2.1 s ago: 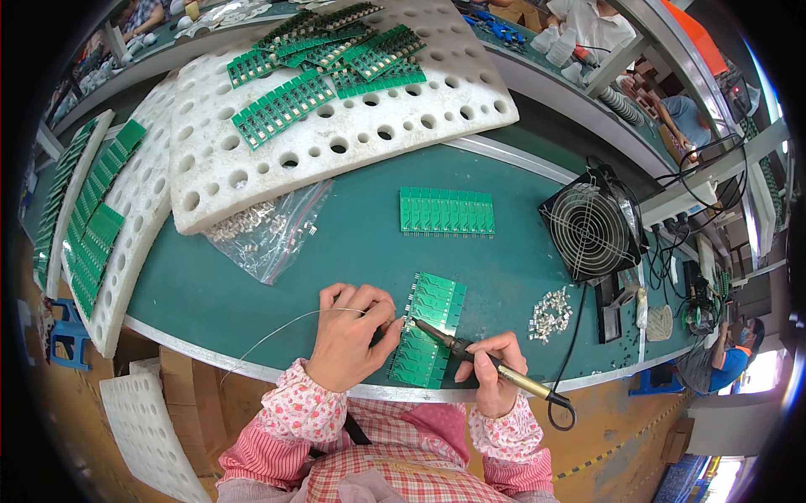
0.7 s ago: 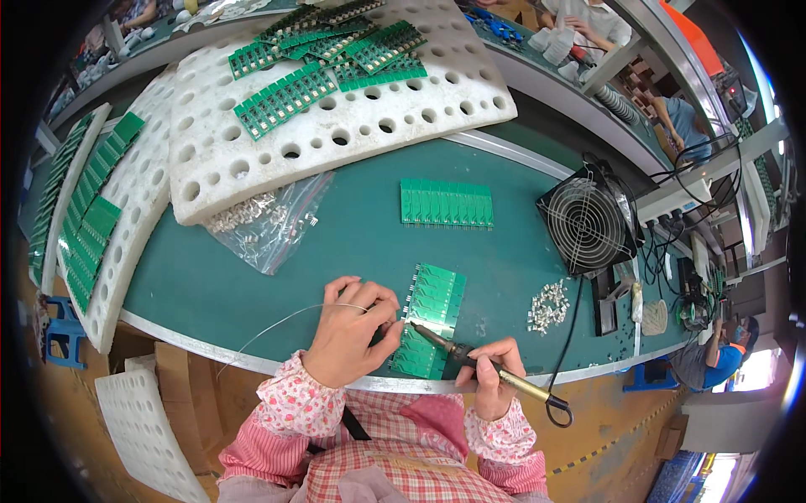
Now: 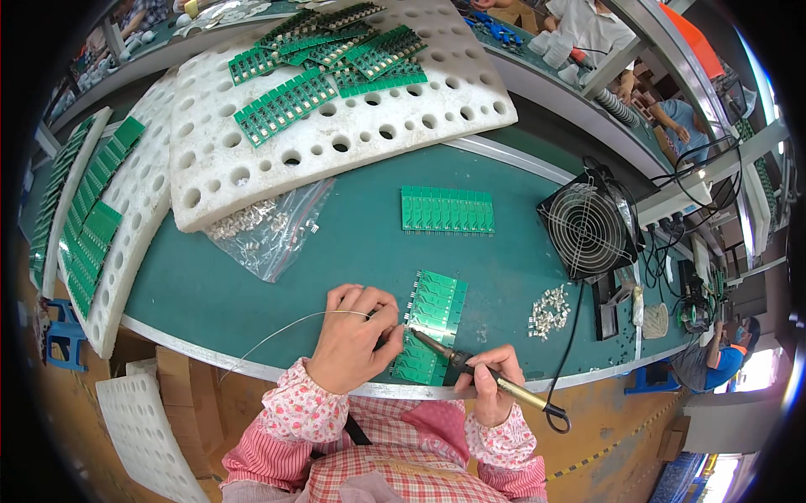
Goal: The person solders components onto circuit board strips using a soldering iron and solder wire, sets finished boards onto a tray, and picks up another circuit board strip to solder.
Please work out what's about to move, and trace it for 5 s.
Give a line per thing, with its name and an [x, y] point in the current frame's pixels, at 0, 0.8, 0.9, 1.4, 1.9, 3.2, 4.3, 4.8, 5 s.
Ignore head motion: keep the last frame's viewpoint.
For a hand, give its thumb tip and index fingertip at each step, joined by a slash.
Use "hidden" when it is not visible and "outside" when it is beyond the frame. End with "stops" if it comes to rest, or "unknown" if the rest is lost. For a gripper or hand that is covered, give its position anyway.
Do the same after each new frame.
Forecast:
soldering iron: [484, 371] [483, 372] [482, 371] [474, 366] [487, 372] [484, 380] [484, 379] [492, 379] [486, 388]
solder wire: [315, 314] [319, 314] [318, 314] [336, 353] [315, 358] [307, 335] stops
left hand: [397, 331]/[392, 323] [399, 330]/[392, 328] [398, 329]/[390, 328] [407, 364]/[406, 361] [378, 374]/[365, 374] [375, 350]/[361, 359] [384, 346]/[372, 351] [378, 343]/[368, 350] [378, 348]/[365, 357]
right hand: [477, 364]/[474, 361] [475, 365]/[473, 360] [473, 366]/[471, 361] [452, 366]/[456, 356] [452, 375]/[459, 363] [473, 372]/[472, 369] [476, 371]/[474, 366] [484, 372]/[482, 367] [485, 381]/[483, 375]

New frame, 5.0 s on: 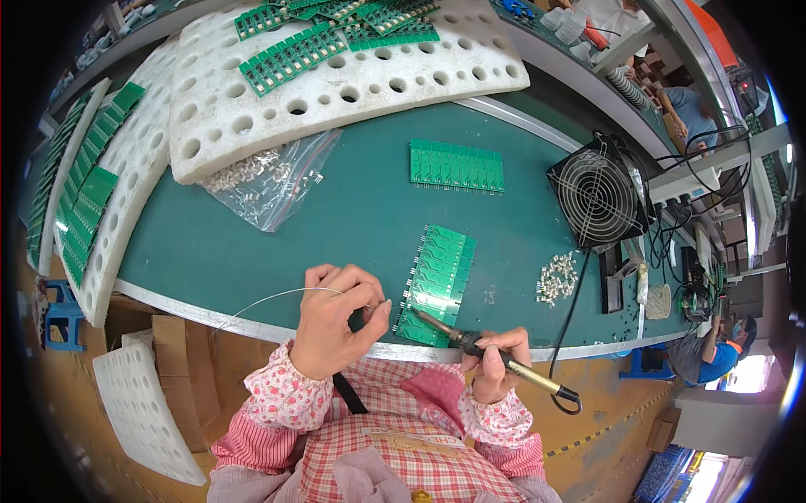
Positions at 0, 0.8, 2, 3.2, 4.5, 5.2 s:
solder wire: [309, 289] [305, 293] [311, 302] [395, 360] [307, 306] [307, 307]
green circuit board strip: [435, 285] [435, 285] [432, 288] [440, 267] stops
left hand: [381, 307]/[367, 316] [383, 311]/[366, 320] [401, 340]/[380, 316] [445, 365]/[446, 359] [377, 311]/[369, 316] [378, 312]/[369, 318]
right hand: [492, 345]/[489, 340] [479, 344]/[479, 343] [473, 343]/[474, 339] [484, 358]/[485, 341] [479, 343]/[479, 336] [470, 343]/[474, 340]

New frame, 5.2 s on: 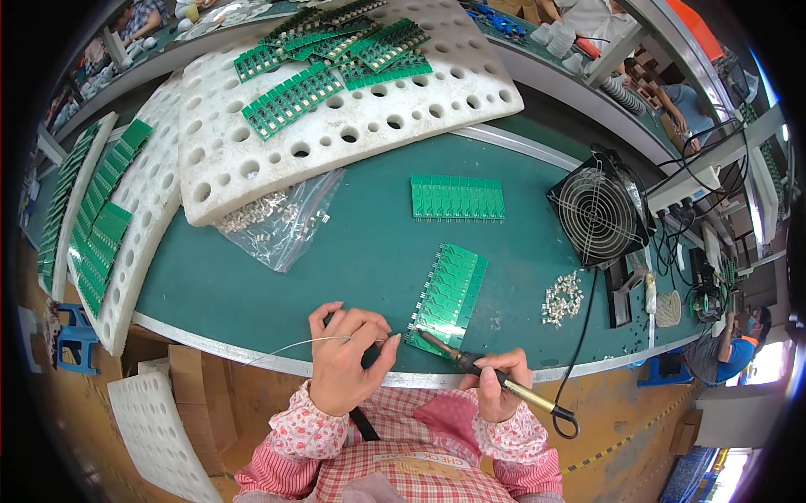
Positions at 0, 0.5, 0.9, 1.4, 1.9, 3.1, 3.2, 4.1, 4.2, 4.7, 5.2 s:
soldering iron: [492, 375] [499, 369] [495, 372] [495, 372] [504, 375] [494, 378] [494, 377] [493, 377] [494, 377] [490, 373] [497, 315]
solder wire: [321, 338] [325, 336] [327, 338] [325, 340] [321, 334] [324, 337] [324, 337] [326, 339] [326, 338] [344, 348] [312, 336]
right hand: [479, 367]/[483, 364] [492, 363]/[493, 358] [484, 363]/[486, 358] [485, 364]/[486, 358] [500, 366]/[499, 361] [482, 370]/[484, 367] [483, 370]/[484, 367] [484, 372]/[485, 367] [483, 371]/[486, 367] [476, 374]/[478, 364] [468, 323]/[480, 302]

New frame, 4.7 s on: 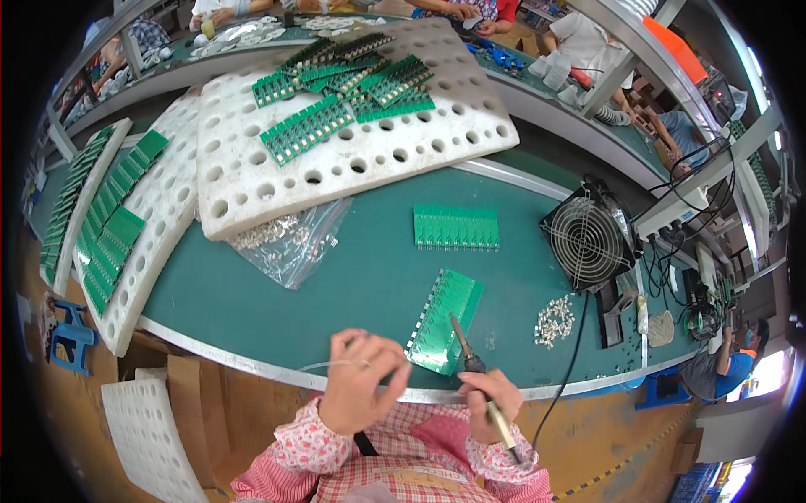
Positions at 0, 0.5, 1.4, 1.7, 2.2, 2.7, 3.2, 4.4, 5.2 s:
soldering iron: [484, 387] [490, 335] [513, 339] [516, 353] [509, 355] [501, 351] stops
solder wire: [346, 362] [316, 350] [353, 287] [350, 273] [352, 277] [350, 277] [356, 278] hidden [130, 223]
green circuit board strip: [443, 322] [442, 320] [420, 294] [414, 292] [423, 303] [425, 307] [432, 312] [439, 328] [111, 251]
left hand: [400, 363]/[395, 364] [391, 367]/[379, 374] [370, 314]/[377, 296] [360, 303]/[370, 284] [358, 313]/[370, 292] [354, 313]/[366, 293] [358, 306]/[369, 292] [391, 322]/[392, 306] [139, 219]/[140, 219]
right hand: [470, 389]/[472, 379] [463, 342]/[474, 322] [475, 341]/[513, 314] [484, 354]/[511, 334] [476, 358]/[501, 338] [466, 353]/[491, 333] [462, 358]/[490, 334] [478, 353]/[498, 328] [477, 356]/[491, 332]

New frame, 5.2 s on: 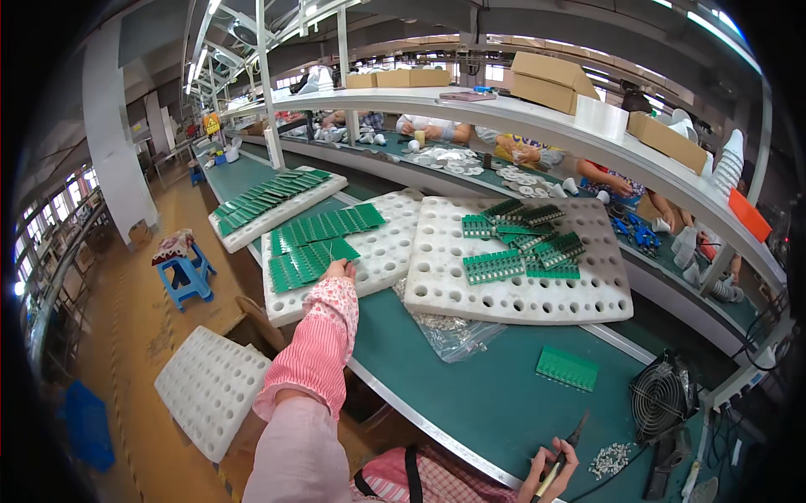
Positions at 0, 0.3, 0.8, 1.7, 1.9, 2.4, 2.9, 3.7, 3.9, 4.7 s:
soldering iron: [563, 456] [565, 456] [566, 456] [559, 465] [553, 469] [612, 486] [558, 488] [675, 495] [673, 499] [540, 476]
solder wire: [331, 255] [336, 256] [393, 278] [541, 330] [543, 339] [537, 378] [498, 428] [462, 406] [459, 410] [483, 436]
green circuit board strip: [567, 368] [567, 368] [567, 368] [567, 368] [568, 368] [531, 433] [547, 428] stops
left hand: [341, 258]/[340, 258] [347, 256]/[343, 258] [370, 264]/[367, 252] [548, 341]/[546, 332] [554, 382]/[566, 347] [508, 417]/[551, 427] [507, 466]/[511, 455] [473, 419]/[463, 422] [473, 425]/[466, 427] [508, 466]/[503, 457]
right hand: [544, 456]/[562, 444] [544, 455]/[562, 443] [543, 457]/[564, 444] [541, 460]/[556, 452] [536, 462]/[551, 453] [584, 499]/[609, 472] [536, 490]/[552, 473] [658, 502]/[685, 482] outside/[689, 489] [515, 481]/[526, 468]

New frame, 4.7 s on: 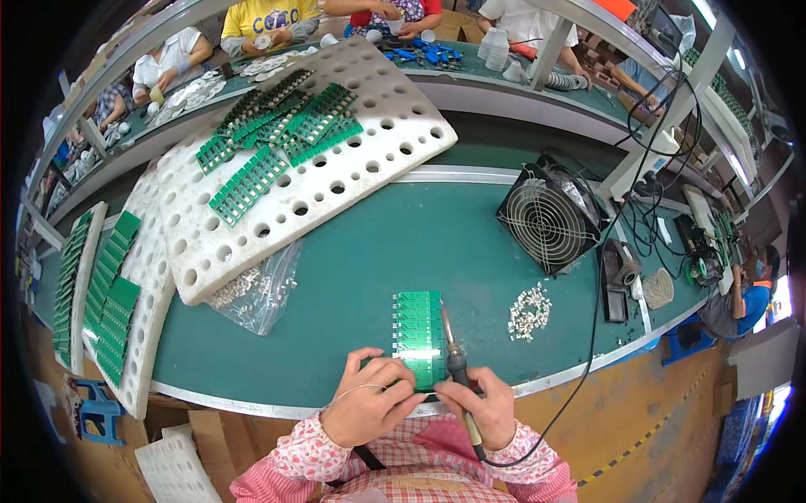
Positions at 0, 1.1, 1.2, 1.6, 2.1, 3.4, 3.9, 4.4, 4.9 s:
soldering iron: [462, 382] [483, 336] [480, 336] [511, 334] [497, 337] [492, 342] [491, 342] [494, 353] [491, 353]
solder wire: [365, 386] [362, 328] [359, 327] [353, 294] [346, 294] [353, 295] [352, 294] [346, 293] [349, 299]
left hand: [418, 397]/[404, 393] [405, 345]/[403, 341] [403, 343]/[399, 340] [399, 308]/[388, 314] [390, 316]/[377, 324] [399, 311]/[387, 320] [399, 311]/[388, 317] [393, 314]/[380, 321] [395, 321]/[379, 328]
right hand: [440, 400]/[439, 387] [458, 350]/[468, 321] [456, 349]/[464, 321] [503, 328]/[495, 325] [494, 330]/[487, 330] [485, 336]/[483, 334] [483, 334]/[481, 332] [490, 343]/[484, 340] [485, 344]/[479, 342]

